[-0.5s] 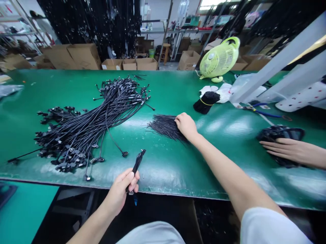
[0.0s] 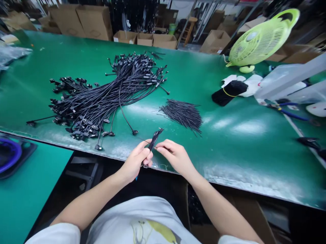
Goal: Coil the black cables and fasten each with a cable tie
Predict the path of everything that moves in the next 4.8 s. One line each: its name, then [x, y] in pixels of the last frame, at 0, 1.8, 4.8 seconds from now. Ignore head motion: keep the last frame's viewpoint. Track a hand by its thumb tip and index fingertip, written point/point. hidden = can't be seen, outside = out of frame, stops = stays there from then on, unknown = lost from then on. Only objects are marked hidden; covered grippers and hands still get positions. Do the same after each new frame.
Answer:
black cable: [152, 145] [162, 140] hidden
black cable: [120, 94] [120, 94] [128, 113]
left hand: [151, 148]/[155, 144] [154, 152]/[163, 153] [106, 153]/[117, 148]
right hand: [161, 146]/[158, 149] [167, 149]/[163, 150] unknown

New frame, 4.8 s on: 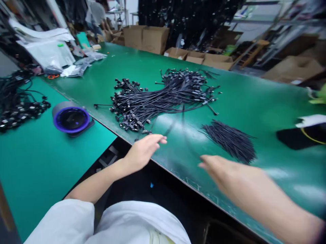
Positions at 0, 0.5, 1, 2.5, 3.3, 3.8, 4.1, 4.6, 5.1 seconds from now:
black cable: [183, 119] [161, 123] [169, 125] [191, 176] [187, 181] [193, 188] [196, 191] [174, 203] [187, 201]
left hand: [160, 145]/[166, 145] [137, 125]/[144, 127] [149, 126]/[156, 125] [195, 175]/[193, 191] [189, 201]/[197, 194] [200, 184]/[197, 198] [203, 190]/[200, 203] [200, 192]/[191, 206] [205, 193]/[193, 203]

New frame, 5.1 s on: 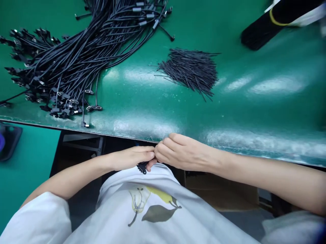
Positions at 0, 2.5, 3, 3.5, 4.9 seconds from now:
black cable: [146, 165] hidden [141, 119] [145, 120] hidden

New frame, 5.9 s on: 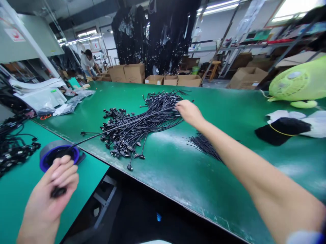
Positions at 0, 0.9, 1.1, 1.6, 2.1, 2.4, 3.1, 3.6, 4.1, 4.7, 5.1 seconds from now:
black cable: [125, 123] [138, 144] [147, 156] [166, 165] [176, 188] [182, 194] [160, 164] [169, 171] [184, 206] [184, 179] [184, 174]
left hand: [72, 161]/[65, 161] [114, 154]/[121, 152] [138, 158]/[142, 149] [162, 174]/[165, 184] [185, 204]/[179, 214] [184, 191]/[184, 210] [161, 163]/[166, 167] [169, 172]/[170, 183] [183, 204]/[177, 215] [184, 183]/[180, 194] [183, 176]/[181, 186]
right hand: [174, 110]/[174, 114] [196, 160]/[189, 157] [184, 201]/[175, 201] [172, 163]/[172, 171] [176, 177]/[178, 181] [186, 158]/[177, 169] [167, 180]/[167, 174] [180, 195]/[167, 185] [191, 207]/[193, 213] [234, 153]/[225, 153] [245, 141]/[242, 142]

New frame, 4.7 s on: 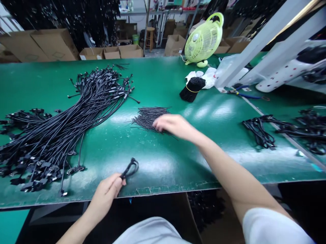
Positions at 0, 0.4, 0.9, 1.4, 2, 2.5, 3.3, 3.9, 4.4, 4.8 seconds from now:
black cable: [126, 173] [125, 168] [127, 166] [122, 181] [119, 179] [110, 192] [110, 177] [124, 163] [202, 139] hidden
black cable tie: hidden hidden [123, 168] hidden hidden [112, 186] [106, 189] hidden hidden hidden
left hand: [124, 179]/[126, 190] [122, 173]/[126, 181] [124, 169]/[130, 157] [118, 190]/[128, 176] [120, 198]/[126, 174] [91, 215]/[123, 192] [104, 190]/[110, 191] [129, 159]/[134, 157] [158, 193]/[165, 190] [100, 166]/[105, 159]
right hand: [161, 125]/[156, 127] [171, 107]/[170, 108] [133, 172]/[133, 175] [118, 205]/[113, 199] [121, 192]/[126, 188] [118, 178]/[121, 183] [109, 189]/[111, 191] [139, 169]/[139, 165] [204, 141]/[198, 143] unknown

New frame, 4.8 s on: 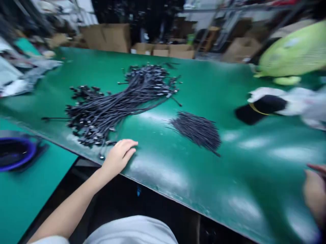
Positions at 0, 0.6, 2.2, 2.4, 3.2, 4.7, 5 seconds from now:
black cable: hidden hidden [121, 132] [145, 174] [136, 140] [142, 186] [140, 169]
left hand: [133, 149]/[137, 145] [104, 106]/[107, 106] [125, 166]/[134, 168] [128, 175]/[140, 173] [118, 157]/[125, 155] [136, 201]/[144, 202] [128, 172]/[132, 183]

